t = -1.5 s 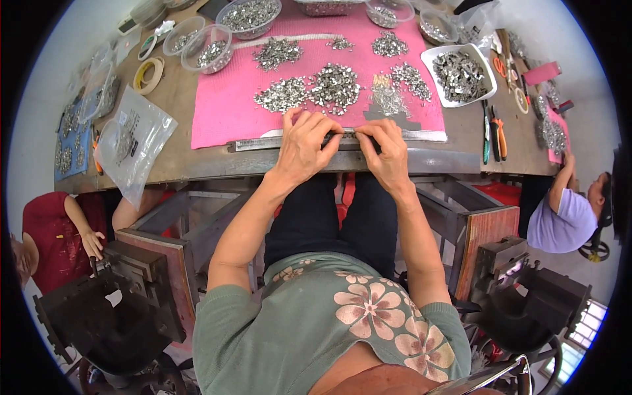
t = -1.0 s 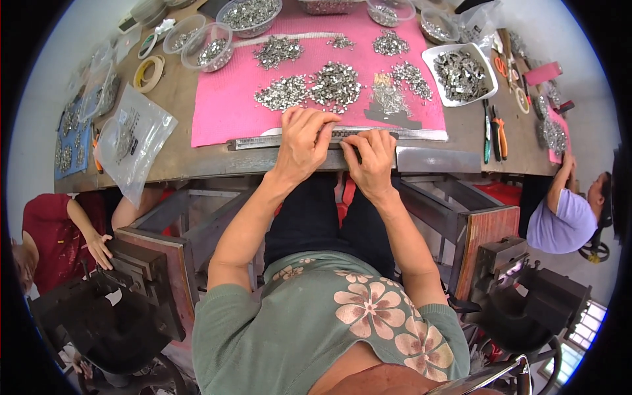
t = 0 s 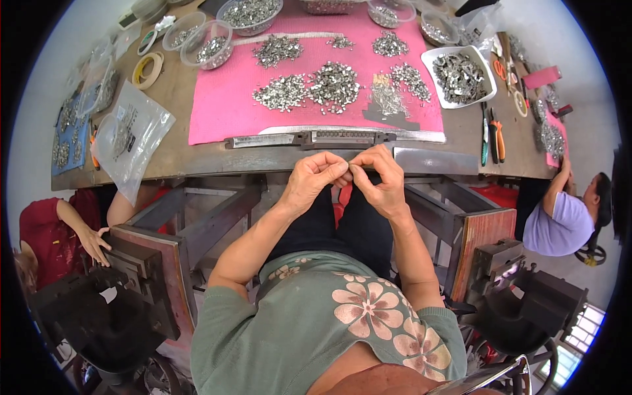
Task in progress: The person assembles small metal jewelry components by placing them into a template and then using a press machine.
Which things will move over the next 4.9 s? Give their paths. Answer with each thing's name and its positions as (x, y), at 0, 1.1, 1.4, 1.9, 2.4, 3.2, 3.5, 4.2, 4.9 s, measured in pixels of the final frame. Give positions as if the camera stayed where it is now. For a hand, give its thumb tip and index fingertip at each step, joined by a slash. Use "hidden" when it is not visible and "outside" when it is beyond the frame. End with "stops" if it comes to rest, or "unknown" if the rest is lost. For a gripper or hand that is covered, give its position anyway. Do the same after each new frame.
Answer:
left hand: (340, 165)/(345, 167) (336, 134)/(335, 130) (336, 134)/(335, 128) (336, 128)/(331, 122) (323, 114)/(322, 110) (321, 119)/(319, 116) (319, 119)/(317, 117) (323, 135)/(320, 131) (323, 112)/(320, 110)
right hand: (353, 167)/(357, 164) (350, 140)/(350, 133) (353, 140)/(350, 131) (355, 116)/(351, 109) (344, 119)/(345, 115) (339, 111)/(344, 110) (339, 125)/(342, 121) (338, 136)/(339, 130) (339, 137)/(339, 131)

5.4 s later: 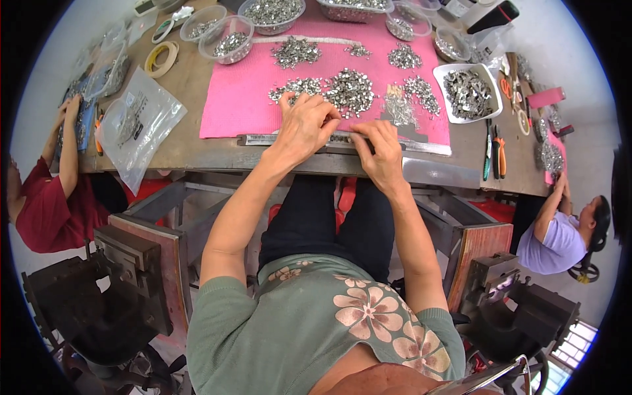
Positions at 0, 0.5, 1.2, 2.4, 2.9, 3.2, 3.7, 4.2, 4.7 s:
left hand: (336, 122)/(332, 118) (331, 139)/(328, 134) (327, 131)/(330, 122) (337, 142)/(336, 134) (340, 141)/(338, 130) (341, 134)/(337, 123) (334, 135)/(338, 123) (341, 123)/(338, 118) (339, 118)/(339, 114)
right hand: (353, 137)/(355, 128) (348, 116)/(353, 115) (349, 118)/(351, 115) (353, 141)/(354, 135) (359, 138)/(358, 131) (370, 119)/(366, 112) (376, 124)/(374, 119) (366, 122)/(367, 119) (374, 128)/(374, 126)

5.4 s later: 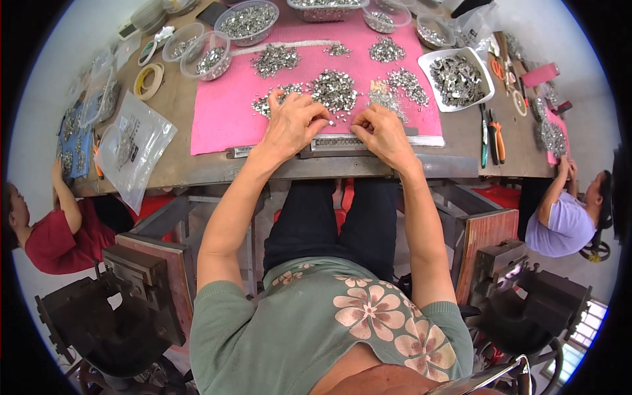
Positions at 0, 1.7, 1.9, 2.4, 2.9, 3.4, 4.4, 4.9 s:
slotted metal template block: (341, 145) (341, 145) (341, 145) (341, 145) (341, 145) (341, 145) (344, 147) (374, 145)
long metal template cover strip: (244, 152) (244, 152) (244, 152) (244, 152) (244, 152) (244, 152) (268, 148) (360, 143)
left hand: (324, 122)/(324, 117) (348, 141)/(347, 136) (347, 144)/(347, 136) (318, 121)/(318, 118) (336, 128)/(332, 125) (361, 143)/(359, 138) (245, 158)/(238, 143) (343, 150)/(347, 133)
right hand: (354, 127)/(357, 123) (364, 139)/(367, 134) (362, 142)/(364, 137) (350, 113)/(354, 111) (368, 142)/(368, 139) (381, 133)/(380, 127) (372, 140)/(375, 133) (386, 140)/(391, 131)

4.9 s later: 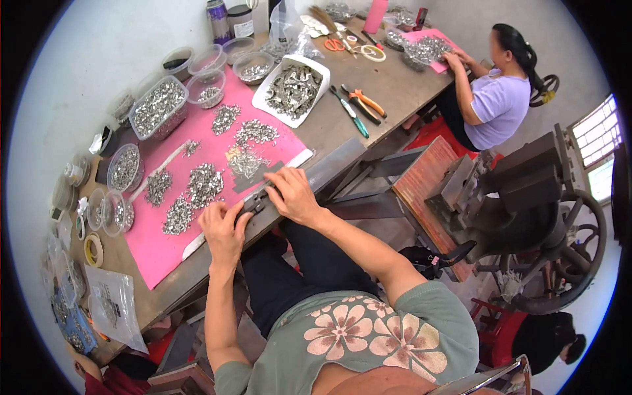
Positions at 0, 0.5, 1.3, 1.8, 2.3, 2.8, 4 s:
slotted metal template block: (261, 198) (250, 214) (237, 220) stops
long metal template cover strip: (245, 207) (245, 215) (232, 219) (232, 219) (232, 219) (232, 219) (240, 214)
left hand: (244, 219)/(236, 206) (242, 227)/(237, 216) (205, 156)/(204, 149) (200, 150)/(197, 149) (205, 188)/(204, 188) (222, 207)/(220, 207) (247, 210)/(244, 207)
right hand: (269, 187)/(267, 178) (276, 219)/(270, 211) (244, 121)/(247, 121) (230, 128)/(234, 126) (234, 125)/(236, 125) (244, 195)/(247, 189) (251, 191)/(250, 187)

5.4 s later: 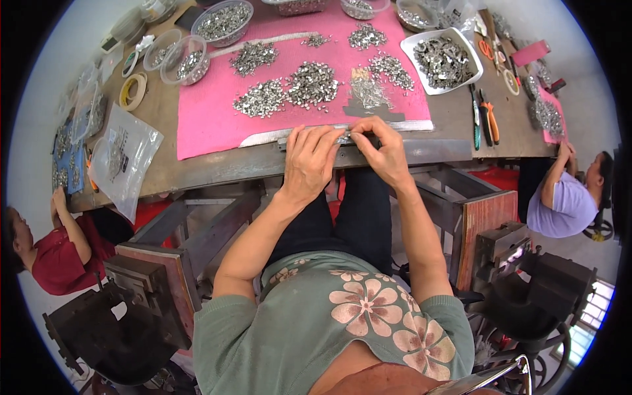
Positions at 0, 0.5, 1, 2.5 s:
slotted metal template block: (338, 141) (336, 142) (324, 144) (324, 144)
long metal template cover strip: (338, 135) (336, 137) (321, 138) (321, 138)
left hand: (334, 147)/(339, 131) (333, 149)/(336, 129) (306, 74)/(308, 67) (327, 117)/(327, 116)
right hand: (354, 135)/(356, 131) (351, 147)/(355, 142) (353, 101)/(354, 98) (347, 139)/(348, 135)

